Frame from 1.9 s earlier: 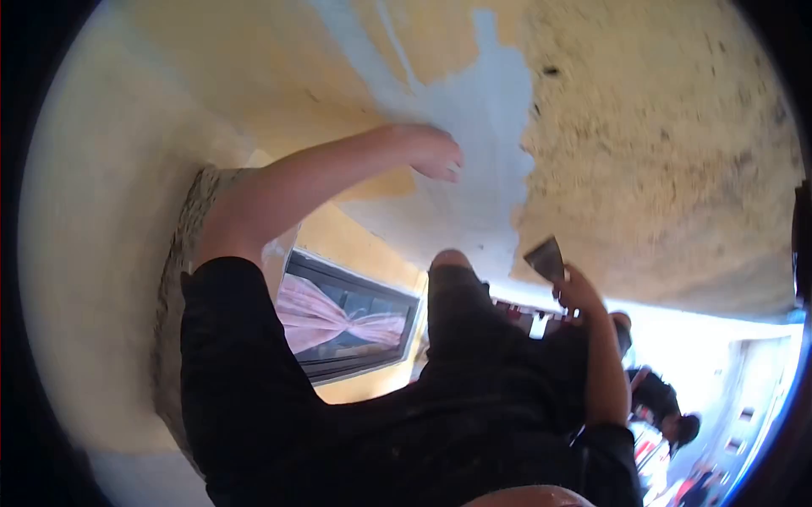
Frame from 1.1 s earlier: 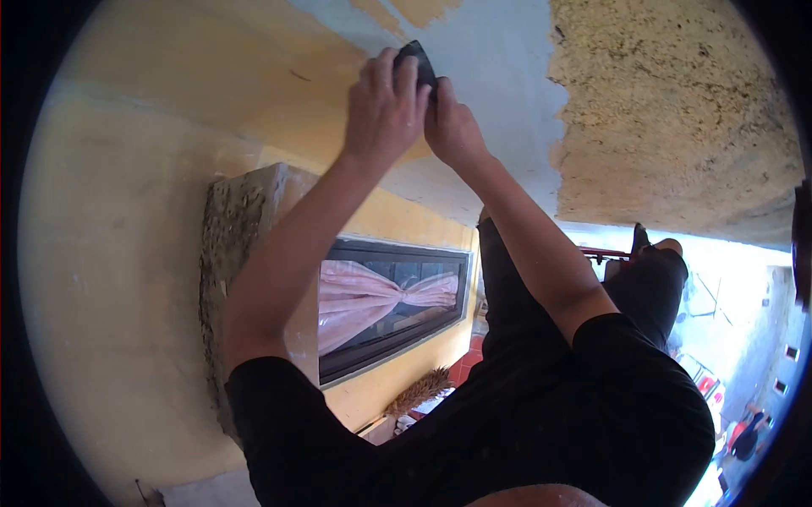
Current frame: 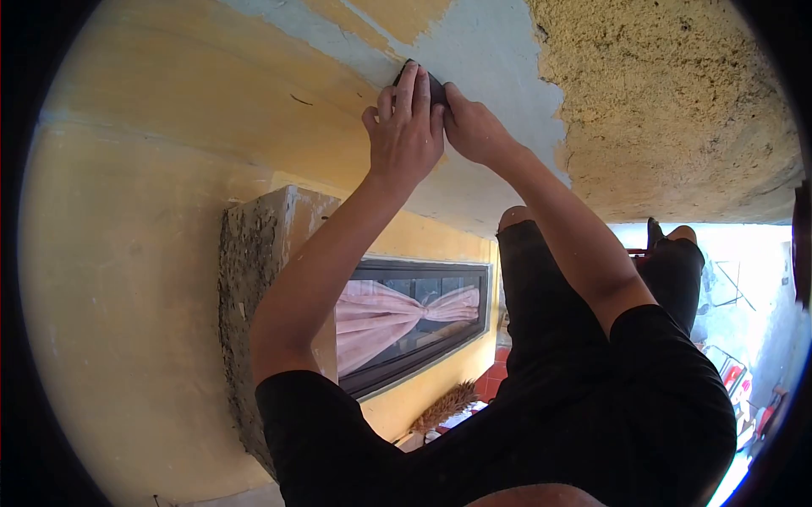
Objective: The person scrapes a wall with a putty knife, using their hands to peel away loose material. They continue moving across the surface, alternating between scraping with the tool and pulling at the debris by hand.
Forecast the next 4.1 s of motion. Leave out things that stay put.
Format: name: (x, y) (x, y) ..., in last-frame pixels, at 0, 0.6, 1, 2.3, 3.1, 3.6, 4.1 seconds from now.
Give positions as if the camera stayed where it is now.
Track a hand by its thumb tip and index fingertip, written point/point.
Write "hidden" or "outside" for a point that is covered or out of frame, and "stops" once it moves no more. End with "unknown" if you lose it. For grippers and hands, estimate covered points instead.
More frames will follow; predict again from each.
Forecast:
metal putty knife: (433, 89) (434, 90) (429, 89) (407, 98) (388, 84) (409, 94) (399, 90)
left hand: (437, 111)/(421, 74) (443, 113)/(424, 76) (436, 110)/(416, 74) (436, 124)/(411, 87) (434, 109)/(398, 75) (454, 124)/(416, 86) (449, 118)/(408, 81)
right hand: (441, 109)/(446, 99) (444, 110)/(451, 102) (439, 108)/(446, 99) (418, 124)/(428, 102) (406, 105)/(415, 93) (428, 115)/(436, 107) (416, 112)/(429, 105)

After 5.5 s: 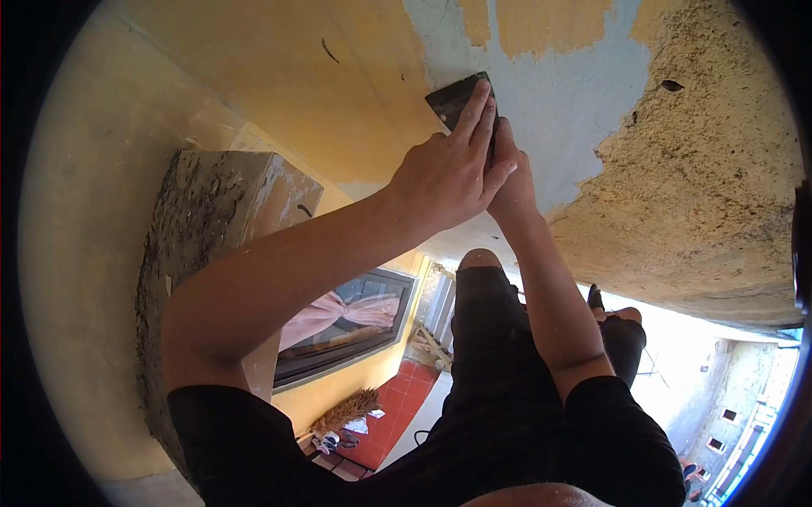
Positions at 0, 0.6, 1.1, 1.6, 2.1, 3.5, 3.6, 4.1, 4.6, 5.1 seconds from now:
metal putty knife: (466, 108) (460, 99) (464, 107) (467, 105) (461, 89) (459, 86) (457, 80) (454, 65) (461, 79) (462, 75)
left hand: (509, 166)/(480, 107) (508, 153)/(476, 94) (509, 162)/(481, 100) (513, 164)/(484, 103) (513, 153)/(480, 88) (513, 143)/(480, 83) (514, 138)/(480, 78) (515, 126)/(482, 61) (516, 139)/(485, 77) (520, 137)/(486, 70)
right hand: (471, 139)/(485, 134) (463, 134)/(480, 124) (470, 137)/(484, 130) (476, 137)/(488, 128) (474, 126)/(487, 120) (465, 120)/(475, 101) (464, 115)/(473, 97) (465, 102)/(471, 92) (468, 117)/(478, 102) (473, 115)/(480, 103)

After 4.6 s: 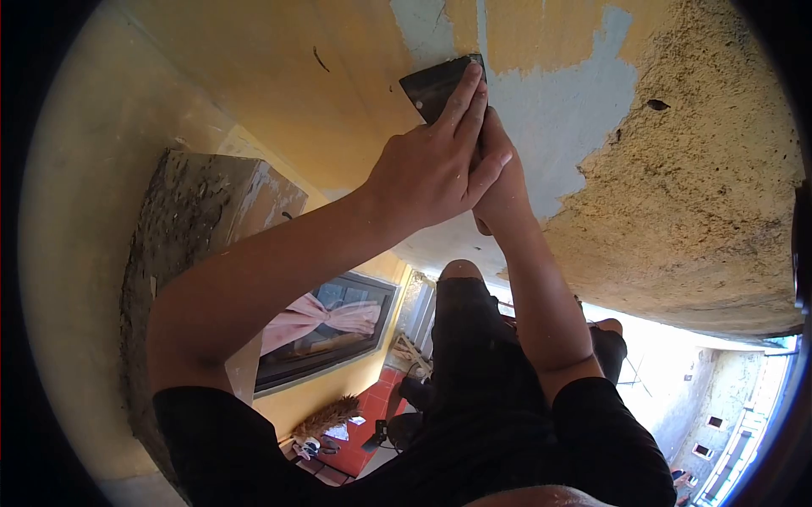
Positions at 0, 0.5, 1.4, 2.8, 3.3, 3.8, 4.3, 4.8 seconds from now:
metal putty knife: (448, 94) (449, 90) (446, 98) (438, 105) (437, 74) (439, 93) (466, 155) (488, 214)
left hand: (499, 155)/(472, 93) (503, 154)/(473, 86) (499, 160)/(469, 98) (488, 163)/(460, 105) (494, 139)/(463, 74) (493, 152)/(462, 92) unknown
right hand: (453, 131)/(463, 117) (457, 130)/(466, 118) (451, 138)/(462, 121) (439, 149)/(457, 121) (440, 119)/(457, 101) (441, 138)/(454, 108) unknown

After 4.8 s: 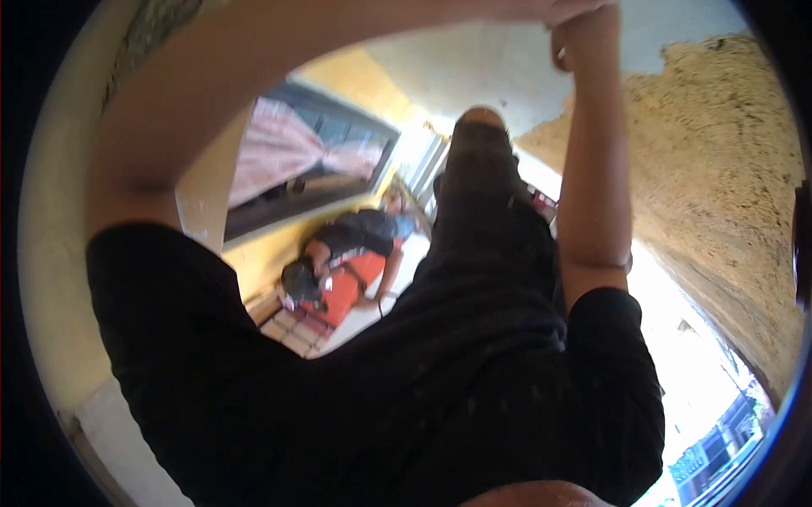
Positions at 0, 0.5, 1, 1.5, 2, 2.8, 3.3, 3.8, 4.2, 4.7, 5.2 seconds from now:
metal putty knife: (560, 38) outside outside outside outside outside outside outside outside outside outside

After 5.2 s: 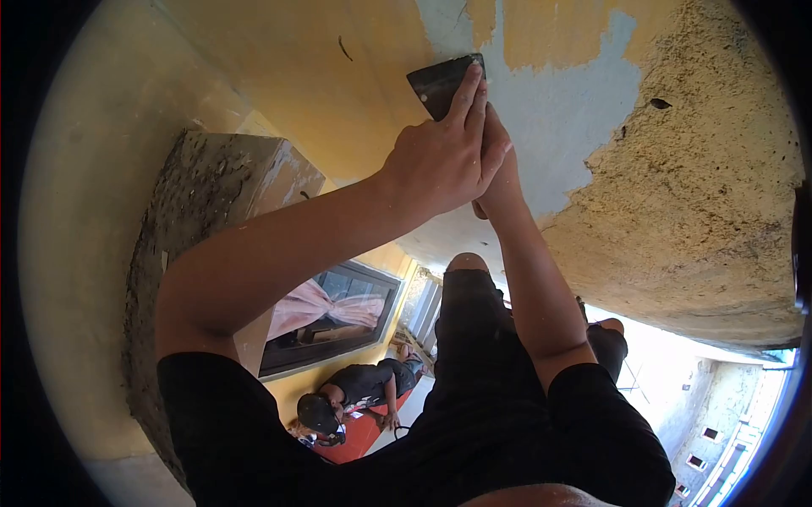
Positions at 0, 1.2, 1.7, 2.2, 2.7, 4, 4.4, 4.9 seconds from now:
metal putty knife: (450, 91) (451, 96) (449, 93) (448, 89) (467, 146) (540, 233) (478, 258) (507, 236)
left hand: (499, 145)/(471, 89) (503, 152)/(478, 97) (498, 145)/(475, 92) (500, 141)/(474, 87) (496, 189)/(480, 141) (443, 201)/(436, 186) stops
right hand: (449, 129)/(465, 95) (447, 135)/(466, 104) (448, 130)/(462, 101) (447, 127)/(461, 98) (474, 176)/(479, 162) (551, 256)/(550, 244) (494, 271)/(494, 267) (509, 250)/(511, 248)

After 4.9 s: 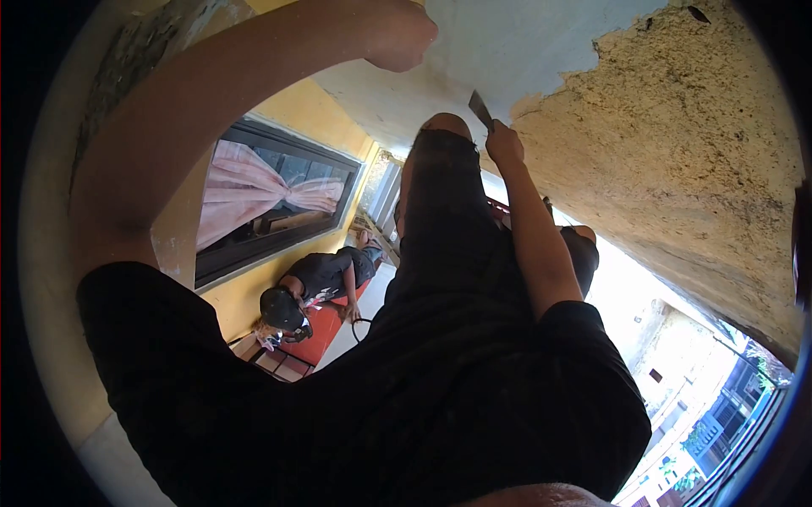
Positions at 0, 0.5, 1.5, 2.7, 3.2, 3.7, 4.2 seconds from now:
metal putty knife: (483, 114) (489, 130) (678, 111) (540, 80) (540, 72) (539, 79) (547, 75)
right hand: (485, 129)/(487, 129) (490, 152)/(494, 146) (631, 109)/(640, 102) (516, 87)/(524, 98) (506, 90)/(514, 101) (513, 87)/(522, 96) (515, 90)/(522, 100)

